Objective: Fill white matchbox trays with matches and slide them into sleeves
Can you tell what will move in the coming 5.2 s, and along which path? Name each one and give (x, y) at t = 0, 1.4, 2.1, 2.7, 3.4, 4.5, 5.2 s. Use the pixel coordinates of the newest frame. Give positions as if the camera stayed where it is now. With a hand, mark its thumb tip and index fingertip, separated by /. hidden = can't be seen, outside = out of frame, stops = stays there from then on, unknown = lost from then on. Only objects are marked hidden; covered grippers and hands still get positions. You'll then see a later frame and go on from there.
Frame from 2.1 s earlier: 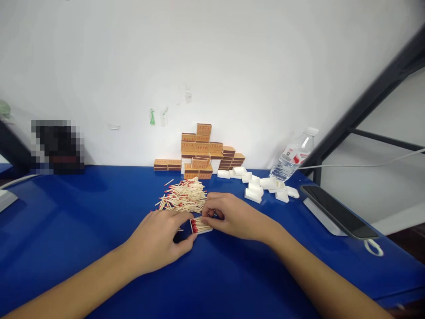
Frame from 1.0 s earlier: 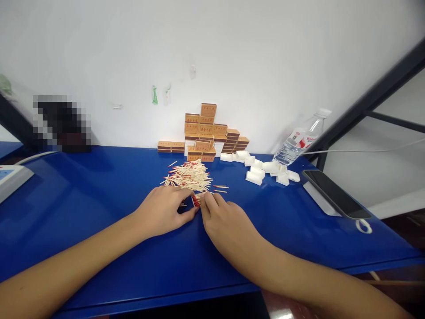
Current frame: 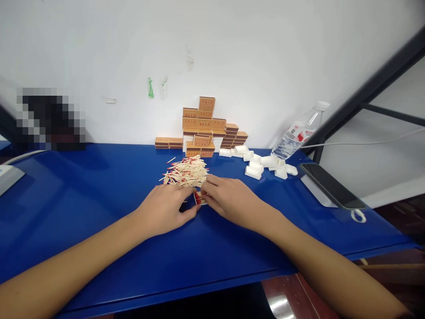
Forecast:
white matchbox tray: (200, 198) (203, 199) (203, 199) (203, 191) (199, 181) (197, 180) (204, 203)
left hand: (197, 205)/(192, 198) (197, 205)/(192, 200) (198, 205)/(194, 198) (196, 199)/(194, 195) (193, 190)/(191, 183) (195, 188)/(194, 174) (206, 215)/(202, 191)
right hand: (204, 197)/(207, 197) (208, 192)/(209, 195) (208, 197)/(206, 201) (206, 189)/(208, 183) (209, 190)/(207, 179) (219, 150)/(223, 156) (241, 120)/(244, 125)

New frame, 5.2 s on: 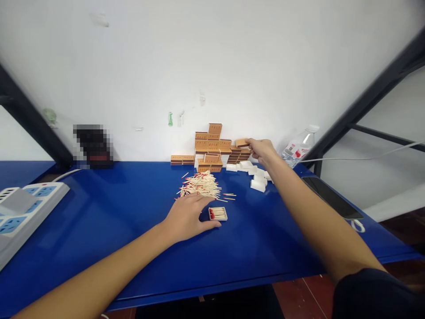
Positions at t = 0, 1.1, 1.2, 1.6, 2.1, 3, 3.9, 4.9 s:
white matchbox tray: (218, 214) (218, 214) (218, 213) (222, 190) (225, 188) (224, 184) (222, 187) (221, 194)
brown matchbox sleeve: (242, 143) (206, 180) (206, 181) (206, 182) (210, 186) (211, 186) (212, 189) (211, 192)
left hand: (221, 224)/(216, 202) (201, 188)/(200, 175) (201, 189)/(200, 176) (203, 191)/(200, 180) (203, 192)/(205, 181) (206, 193)/(206, 183) (212, 199)/(211, 183) (211, 199)/(212, 188)
right hand: (246, 140)/(249, 144) (229, 229)/(222, 206) (228, 222)/(223, 208) (230, 199)/(224, 188) (233, 196)/(226, 184) (229, 191)/(225, 182) (224, 183)/(219, 182) (224, 195)/(223, 197)

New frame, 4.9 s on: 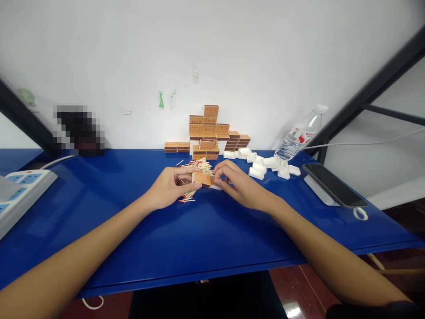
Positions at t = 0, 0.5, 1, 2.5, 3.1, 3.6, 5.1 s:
brown matchbox sleeve: (202, 178) (200, 175) (200, 172) (177, 139) (181, 141) stops
white matchbox tray: (244, 151) (244, 151) (244, 151) (244, 151) (244, 151) (249, 152) (210, 194)
left hand: (202, 186)/(204, 175) (201, 184)/(200, 166) (200, 181)/(200, 163) (174, 145)/(172, 137) (176, 142)/(175, 143) (172, 158)/(170, 160) (205, 198)/(202, 178)
right hand: (217, 182)/(215, 184) (222, 170)/(221, 170) (213, 180)/(208, 166) (212, 184)/(206, 175) (218, 177)/(212, 178) (251, 153)/(248, 152) (224, 196)/(221, 199)

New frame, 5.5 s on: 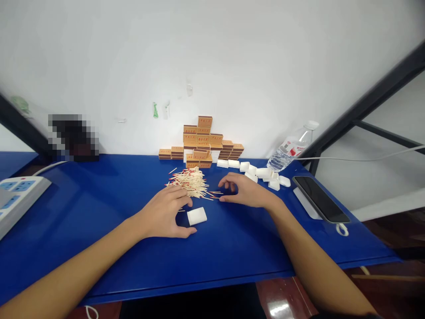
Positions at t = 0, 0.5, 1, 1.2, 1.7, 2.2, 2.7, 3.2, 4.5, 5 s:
white matchbox tray: (197, 215) (199, 210) (201, 213) (201, 214) (202, 214) (203, 202) (202, 201) (202, 203) (206, 225) (202, 213)
red-tipped wooden match: (216, 192) (217, 194) (200, 214) (201, 216) (201, 218) (202, 207) hidden hidden hidden hidden
red-tipped wooden match: hidden hidden hidden hidden (212, 199) (213, 194) (203, 197) (203, 204) hidden hidden
red-tipped wooden match: hidden (203, 202) (203, 202) (203, 202) (203, 202) hidden hidden hidden (203, 201) (202, 214)
left hand: (195, 229)/(192, 210) (195, 216)/(192, 208) (199, 220)/(192, 211) (199, 219)/(194, 210) (198, 220)/(196, 210) (198, 208)/(202, 195) (199, 210)/(200, 195) (200, 213)/(201, 199) (202, 233)/(200, 222) (200, 220)/(193, 212)
right hand: (219, 199)/(219, 189) (221, 194)/(224, 198) (206, 214)/(207, 217) (207, 215)/(208, 218) (213, 196)/(212, 199) (217, 194)/(215, 196) (209, 197)/(211, 200) (205, 203)/(206, 205) (208, 202)/(209, 202) (208, 209)/(209, 212)

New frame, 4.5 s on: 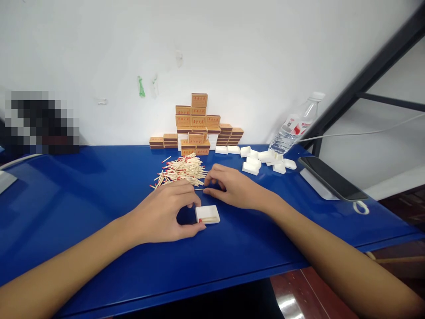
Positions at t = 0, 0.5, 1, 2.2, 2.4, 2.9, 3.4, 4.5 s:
white matchbox tray: (207, 214) (202, 202) (207, 211) (203, 198) stops
red-tipped wooden match: (201, 189) (201, 202) (207, 214) hidden hidden hidden hidden hidden
red-tipped wooden match: hidden hidden (202, 181) (204, 197) (203, 200) (202, 201) hidden hidden
left hand: (203, 224)/(200, 211) (199, 209)/(190, 201) (202, 220)/(196, 209) (198, 206)/(195, 195) stops
right hand: (207, 189)/(208, 189) (207, 197)/(209, 200) (197, 183)/(203, 182) (210, 191)/(212, 192) (208, 196)/(207, 199) (206, 198)/(205, 202) (211, 182)/(215, 181) (211, 193)/(216, 195)

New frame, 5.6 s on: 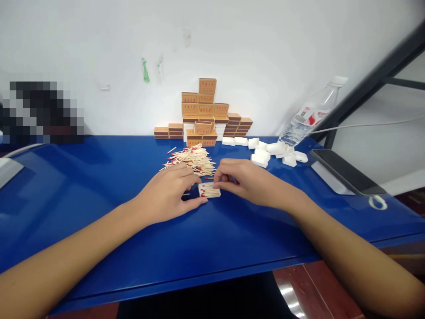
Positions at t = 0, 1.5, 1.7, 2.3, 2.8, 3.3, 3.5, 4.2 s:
white matchbox tray: (209, 190) (210, 193) (209, 195) (209, 194) (212, 199) (209, 191) (208, 193) (210, 196)
red-tipped wooden match: hidden hidden hidden hidden (212, 177) (215, 175) (207, 191) (209, 194)
left hand: (206, 199)/(200, 189) (206, 201)/(201, 192) (206, 202)/(200, 194) (206, 204)/(199, 195) (208, 207)/(202, 197) (206, 200)/(197, 193) stops
right hand: (216, 184)/(220, 187) (213, 191)/(215, 195) (216, 179)/(218, 179) (213, 180)/(219, 185) (216, 175)/(218, 177) (222, 174)/(225, 177) (214, 189)/(216, 191) (213, 194)/(216, 196)

